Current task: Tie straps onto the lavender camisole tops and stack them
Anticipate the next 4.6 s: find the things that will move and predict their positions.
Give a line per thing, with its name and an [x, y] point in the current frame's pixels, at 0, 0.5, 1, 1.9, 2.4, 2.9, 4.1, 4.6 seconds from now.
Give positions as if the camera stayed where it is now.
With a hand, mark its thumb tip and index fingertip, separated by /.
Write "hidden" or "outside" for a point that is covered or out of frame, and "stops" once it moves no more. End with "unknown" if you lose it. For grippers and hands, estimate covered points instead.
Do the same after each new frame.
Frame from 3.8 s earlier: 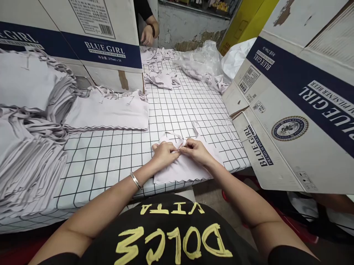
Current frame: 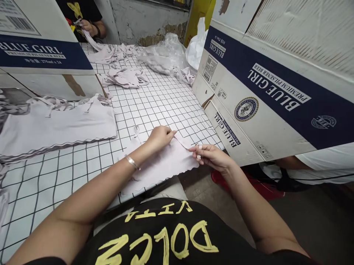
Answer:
lavender camisole top: [161, 163] [164, 162] [162, 163] [161, 164] [161, 164] [162, 165] [74, 76] [73, 118]
left hand: [178, 133]/[174, 140] [174, 150]/[172, 152] [177, 148]/[171, 154] [174, 148]/[171, 157] [176, 150]/[173, 155] [175, 150]/[173, 154] outside unknown
right hand: [195, 152]/[191, 151] [186, 136]/[184, 137] [173, 145]/[176, 139] [175, 148]/[177, 139] [174, 148]/[178, 140] [174, 149]/[176, 143] [131, 66]/[136, 62] [101, 121]/[104, 118]

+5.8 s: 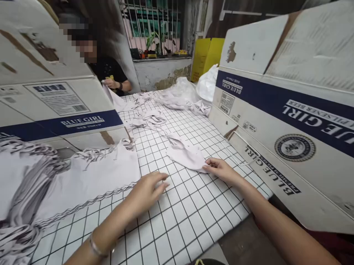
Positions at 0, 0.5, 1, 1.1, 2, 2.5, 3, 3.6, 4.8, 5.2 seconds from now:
lavender camisole top: [187, 155] [197, 162] [191, 165] [190, 165] [181, 158] [181, 164] [184, 178] [187, 181] [190, 193] [188, 199]
left hand: [166, 183]/[170, 178] [189, 164]/[190, 166] [173, 181]/[177, 185] [172, 182]/[176, 185] [170, 168]/[165, 164] [160, 170]/[162, 172] [155, 190]/[156, 199] [172, 171]/[174, 173] [171, 211]/[173, 214] [169, 221]/[166, 229]
right hand: [204, 166]/[207, 169] [212, 189]/[210, 189] [210, 180]/[206, 174] [207, 189]/[204, 182] [199, 163]/[202, 156] [204, 167]/[202, 168] [213, 186]/[213, 190] [200, 172]/[202, 173] [212, 198]/[213, 197] [190, 170]/[188, 173]

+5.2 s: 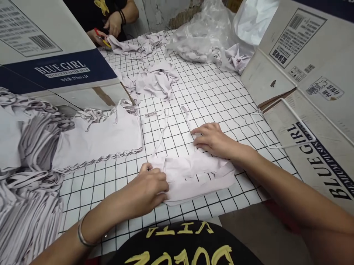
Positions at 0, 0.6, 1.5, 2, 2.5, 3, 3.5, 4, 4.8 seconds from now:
lavender camisole top: [192, 177] [186, 174] [183, 174] [177, 182] [180, 191] [181, 170] [180, 172] [191, 164] [119, 100]
left hand: [168, 194]/[164, 200] [160, 204]/[152, 211] [162, 203]/[154, 209] [152, 174]/[151, 182] [136, 177]/[136, 183] [164, 192]/[161, 184] [150, 188]/[154, 182] [121, 154]/[130, 152] outside
right hand: [200, 145]/[197, 148] [208, 130]/[219, 134] [211, 150]/[211, 142] [232, 205]/[218, 192] [228, 173]/[229, 167] [212, 170]/[216, 164] [212, 159]/[211, 159] [266, 143]/[263, 135] [212, 95]/[214, 83]

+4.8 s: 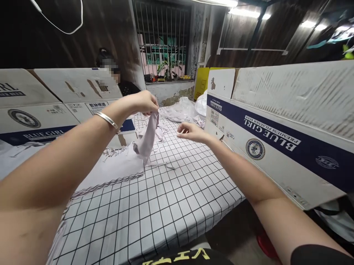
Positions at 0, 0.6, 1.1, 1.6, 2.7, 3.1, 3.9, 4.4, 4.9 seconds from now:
lavender camisole top: [148, 136] [151, 130] [151, 124] [173, 118] [186, 195] [187, 193] [187, 194] stops
left hand: [157, 113]/[158, 113] [145, 93]/[145, 93] [142, 91]/[143, 92] unknown
right hand: [180, 136]/[180, 132] [179, 140]/[180, 140] [162, 152]/[164, 151] [198, 109]/[202, 108] [222, 197]/[223, 197] [220, 190]/[224, 194] [175, 196]/[174, 194] [165, 188]/[162, 185] [173, 181]/[173, 183]

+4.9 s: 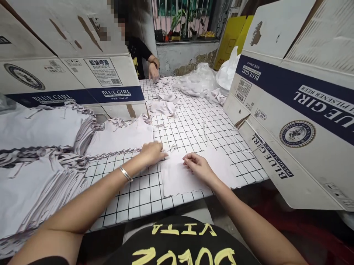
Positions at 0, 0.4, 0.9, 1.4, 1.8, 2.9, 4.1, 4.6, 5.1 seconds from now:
left hand: [167, 151]/[162, 151] [157, 141]/[161, 144] [184, 130]/[187, 136] [179, 149]/[179, 154] [177, 149]/[178, 152] [177, 150]/[179, 150] [171, 152]/[172, 148] [173, 167]/[171, 165] [173, 159]/[174, 158]
right hand: [185, 159]/[184, 160] [178, 161]/[177, 164] [184, 133]/[176, 142] [187, 158]/[187, 153] [199, 168]/[203, 174] [180, 152]/[182, 152] [191, 161]/[194, 164] [186, 136]/[184, 130] [187, 143]/[185, 143]

